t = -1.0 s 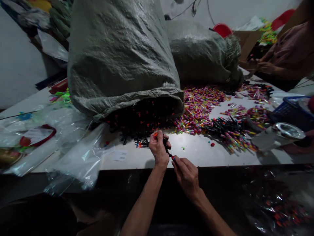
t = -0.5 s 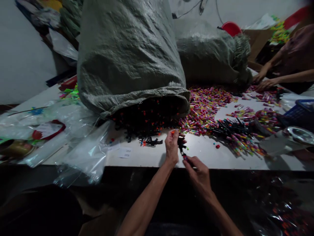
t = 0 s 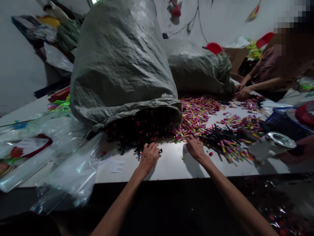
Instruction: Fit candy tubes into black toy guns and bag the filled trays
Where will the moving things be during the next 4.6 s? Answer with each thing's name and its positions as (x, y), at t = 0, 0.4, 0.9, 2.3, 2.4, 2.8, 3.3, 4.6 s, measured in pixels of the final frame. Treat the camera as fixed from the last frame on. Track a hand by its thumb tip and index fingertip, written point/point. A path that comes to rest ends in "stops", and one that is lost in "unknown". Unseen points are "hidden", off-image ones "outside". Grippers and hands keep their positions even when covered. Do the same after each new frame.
black toy gun: (153, 151) (163, 152) (170, 158) (205, 144) hidden hidden hidden hidden
pink candy tube: hidden (185, 140) (180, 154) (220, 150) hidden hidden hidden hidden
black toy gun: hidden hidden hidden hidden (141, 150) (150, 152) (166, 152) (160, 157)
pink candy tube: hidden hidden hidden hidden hidden hidden (182, 142) (169, 171)
left hand: (158, 152)/(160, 151) (169, 153)/(170, 152) (175, 159)/(177, 159) (154, 155)/(161, 149) (143, 153)/(149, 153) (150, 154)/(154, 149) (171, 152)/(173, 153) (156, 145)/(156, 147)
right hand: (189, 143)/(186, 143) (186, 145)/(184, 142) (184, 154)/(180, 154) (218, 152)/(215, 148) (226, 143)/(226, 139) (191, 135)/(187, 136) (181, 141)/(179, 146) (172, 177)/(166, 170)

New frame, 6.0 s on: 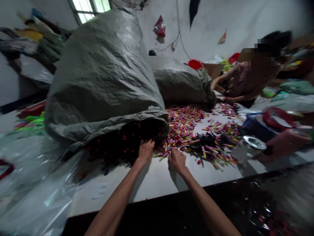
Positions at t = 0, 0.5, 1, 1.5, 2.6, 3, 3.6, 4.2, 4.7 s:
black toy gun: hidden (154, 163) (156, 165) (157, 176) (158, 194) (164, 184) hidden hidden hidden
pink candy tube: (170, 152) (166, 164) (168, 166) (170, 170) (174, 197) (179, 186) hidden hidden hidden
left hand: (151, 146)/(155, 144) (157, 162)/(158, 163) (162, 167)/(161, 163) (162, 177)/(163, 176) (166, 201)/(164, 207) (169, 186)/(170, 178) (136, 164)/(142, 157) (147, 168)/(150, 165) (154, 175)/(156, 177)
right hand: (171, 155)/(170, 153) (166, 164)/(164, 165) (169, 167)/(166, 165) (173, 169)/(168, 171) (177, 200)/(176, 206) (182, 187)/(182, 187) (163, 158)/(159, 158) (159, 165)/(162, 166) (158, 171)/(157, 170)

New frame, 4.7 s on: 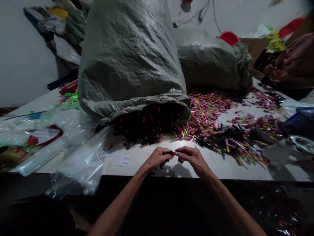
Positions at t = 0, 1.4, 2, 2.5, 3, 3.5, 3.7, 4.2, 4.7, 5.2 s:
black toy gun: hidden (153, 160) (157, 158) (156, 155) (158, 157) (158, 155) (159, 155) (170, 153) hidden hidden
pink candy tube: hidden (184, 136) (169, 161) (171, 165) (173, 167) (173, 167) (173, 168) (180, 164) hidden hidden
left hand: (172, 157)/(174, 159) (154, 166)/(154, 157) (158, 147)/(158, 147) (150, 140)/(158, 147) (151, 141)/(162, 148) (152, 140)/(162, 147) (152, 139)/(162, 147) (165, 140)/(172, 139) (169, 140)/(171, 137) (158, 148)/(159, 142)
right hand: (178, 154)/(176, 153) (184, 143)/(180, 141) (169, 160)/(170, 159) (172, 165)/(168, 163) (173, 168)/(169, 166) (173, 171)/(169, 165) (174, 172)/(169, 165) (180, 166)/(178, 163) (190, 140)/(189, 138) (181, 143)/(180, 143)

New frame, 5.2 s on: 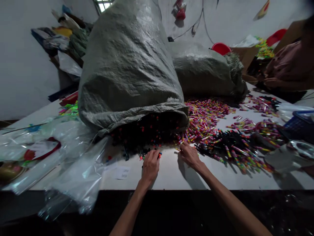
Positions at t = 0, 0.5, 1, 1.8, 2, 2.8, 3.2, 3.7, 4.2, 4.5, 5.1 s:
black toy gun: (153, 155) (152, 155) (155, 160) (158, 161) (158, 160) (207, 152) hidden hidden hidden hidden hidden
pink candy tube: (181, 147) (175, 164) (165, 175) (169, 178) (169, 177) hidden hidden hidden hidden hidden hidden
black toy gun: hidden hidden hidden hidden hidden (147, 152) (154, 156) (157, 159) (161, 161) (162, 163) (164, 164)
pink candy tube: hidden hidden hidden hidden hidden hidden (187, 138) (180, 159) (171, 174) (172, 175) (173, 177)
left hand: (158, 158)/(160, 151) (150, 153)/(151, 150) (147, 149)/(148, 145) (149, 149)/(151, 144) (150, 149)/(151, 145) (163, 155)/(163, 146) (160, 158)/(160, 155) (155, 149)/(156, 147) (157, 148)/(158, 153) (158, 149)/(158, 154) (160, 150)/(160, 155)
right hand: (182, 152)/(180, 152) (175, 165)/(174, 165) (166, 178)/(163, 173) (171, 182)/(168, 176) (172, 185)/(167, 175) (218, 159)/(218, 155) (187, 148)/(185, 145) (179, 162)/(180, 163) (173, 175)/(170, 171) (173, 178)/(170, 172) (176, 182)/(171, 176)

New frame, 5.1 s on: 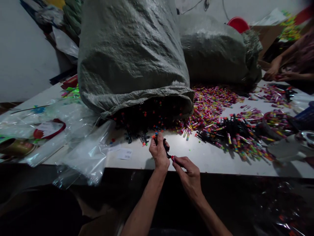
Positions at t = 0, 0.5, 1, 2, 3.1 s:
left hand: (162, 133)/(161, 138) (165, 136)/(168, 140) (145, 139)/(152, 138) (160, 131)/(161, 137) (160, 130)/(161, 135)
right hand: (176, 163)/(172, 158) (180, 164)/(176, 160) (200, 139)/(196, 135) (176, 157)/(174, 154) (181, 162)/(178, 158)

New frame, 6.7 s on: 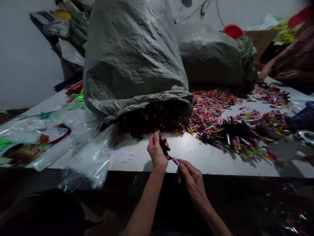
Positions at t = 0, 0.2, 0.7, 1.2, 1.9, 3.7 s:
pink candy tube: (176, 161) (177, 161) (174, 164) (173, 164) (176, 168) hidden
left hand: (158, 132)/(159, 133) (158, 132)/(159, 132) (157, 135)/(158, 135) (157, 136)/(158, 137) (160, 136)/(160, 135) (168, 139)/(168, 140)
right hand: (180, 164)/(174, 160) (181, 163)/(175, 158) (176, 172)/(172, 161) (176, 171)/(172, 160) (177, 177)/(176, 166) unknown

